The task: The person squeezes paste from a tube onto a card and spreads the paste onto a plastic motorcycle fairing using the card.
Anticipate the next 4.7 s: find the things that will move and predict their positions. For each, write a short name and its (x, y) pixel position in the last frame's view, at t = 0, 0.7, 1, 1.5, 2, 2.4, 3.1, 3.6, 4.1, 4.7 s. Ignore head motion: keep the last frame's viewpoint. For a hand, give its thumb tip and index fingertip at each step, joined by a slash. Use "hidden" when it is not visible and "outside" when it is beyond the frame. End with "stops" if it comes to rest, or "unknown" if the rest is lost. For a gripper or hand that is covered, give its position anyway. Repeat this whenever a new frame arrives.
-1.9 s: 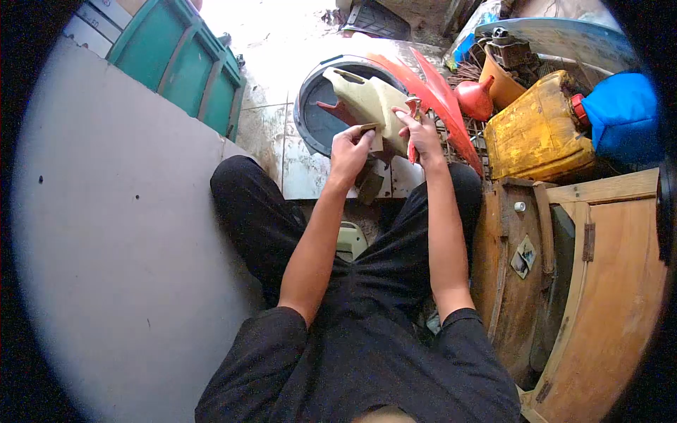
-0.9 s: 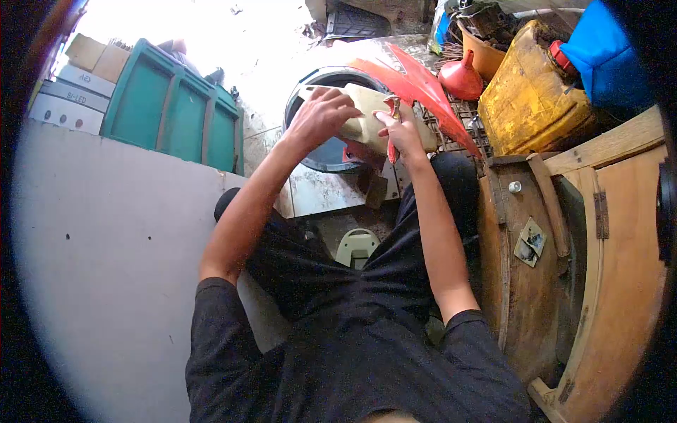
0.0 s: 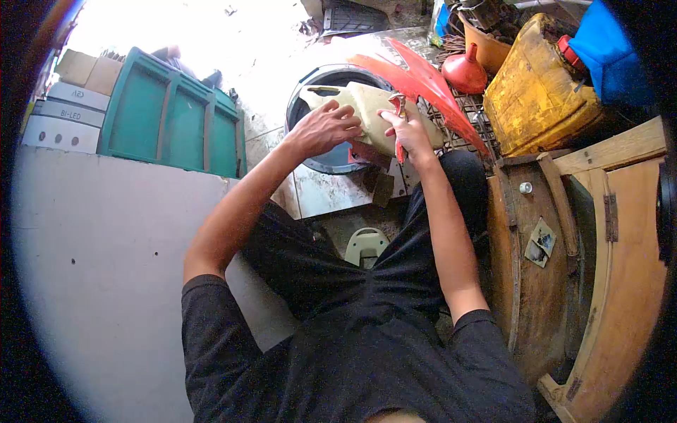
small tan spreader card: (361, 136) (355, 140) (353, 142) (349, 144) (353, 149) (359, 151) (359, 149) (365, 136) (340, 148) (366, 145)
left hand: (346, 136)/(361, 133) (356, 132)/(360, 122) (356, 152)/(361, 146) (349, 146)/(348, 139) (351, 147)/(353, 144) (353, 146)/(357, 145) (351, 142)/(357, 142) (352, 132)/(354, 131) (336, 147)/(339, 143) (362, 149)/(363, 142)

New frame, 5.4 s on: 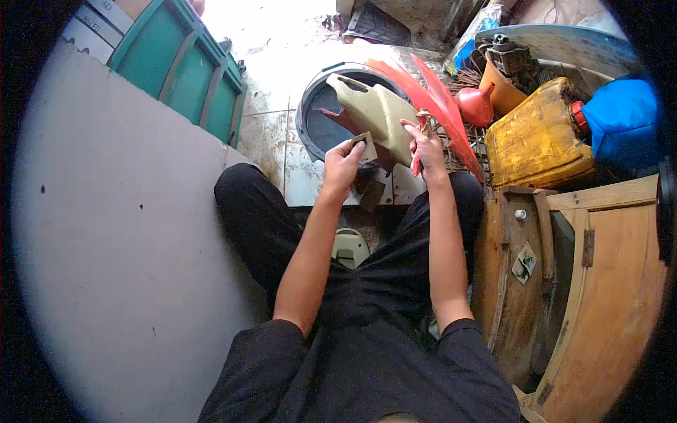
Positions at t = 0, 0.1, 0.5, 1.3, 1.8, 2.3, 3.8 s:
small tan spreader card: (366, 145) (363, 148) (364, 142) (359, 144) (386, 154) (371, 122) hidden
left hand: (364, 144)/(367, 141) (362, 147)/(364, 143) (366, 145)/(363, 138) (360, 147)/(357, 141) (382, 156)/(385, 147) (369, 124)/(369, 120) (378, 145)/(379, 145)

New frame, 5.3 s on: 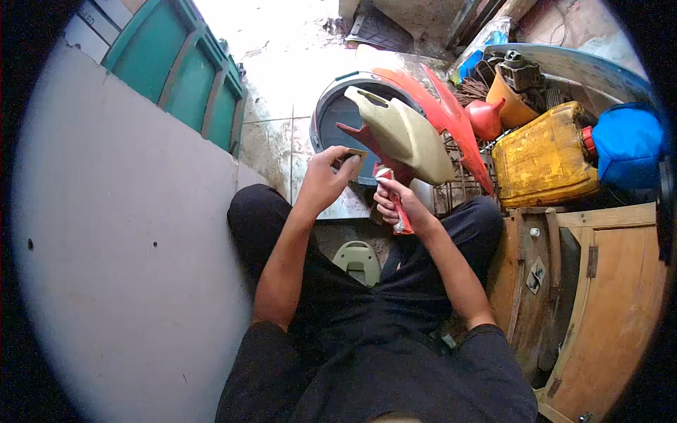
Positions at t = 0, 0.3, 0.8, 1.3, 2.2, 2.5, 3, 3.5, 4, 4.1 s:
small tan spreader card: (358, 161) (356, 162) (364, 162) (367, 151) (374, 145) (372, 145) (372, 156) (369, 155) (358, 133) (342, 124)
red paste tube: (395, 200) (389, 197) (380, 202) (382, 190) (381, 184) (380, 186) (380, 184) (385, 179) (463, 194) (480, 196)
left hand: (355, 159)/(355, 155) (354, 159)/(355, 158) (364, 156)/(362, 157) (366, 141)/(363, 147) (370, 139)/(369, 139) (369, 141)/(368, 140) (371, 148)/(372, 146) (373, 142)/(372, 145) (359, 118)/(364, 119) (342, 105)/(350, 107)
right hand: (384, 177)/(389, 197) (398, 160)/(383, 189) (372, 177)/(364, 195) (378, 163)/(379, 188) (369, 181)/(375, 159) (368, 190)/(374, 169) (372, 185)/(377, 164) (388, 163)/(383, 174) (489, 159)/(460, 189) (515, 168)/(479, 191)

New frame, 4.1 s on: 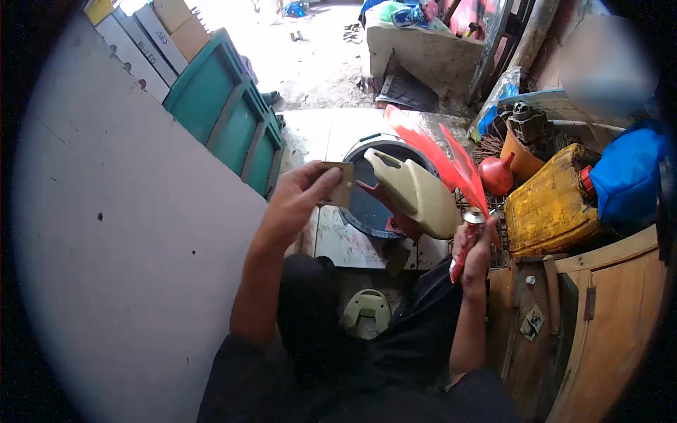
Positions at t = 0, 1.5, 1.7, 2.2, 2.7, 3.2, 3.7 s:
small tan spreader card: (338, 184) (360, 144) (363, 148) (354, 157) (366, 150) stops
red paste tube: (465, 245) (447, 185) stops
left hand: (337, 171)/(347, 172) (355, 148)/(360, 140) (357, 151)/(364, 144) (344, 160)/(352, 154) (356, 148)/(365, 145) (348, 148)/(357, 143) (356, 151)/(361, 143)
right hand: (498, 218)/(466, 241) (455, 165)/(452, 177) stops

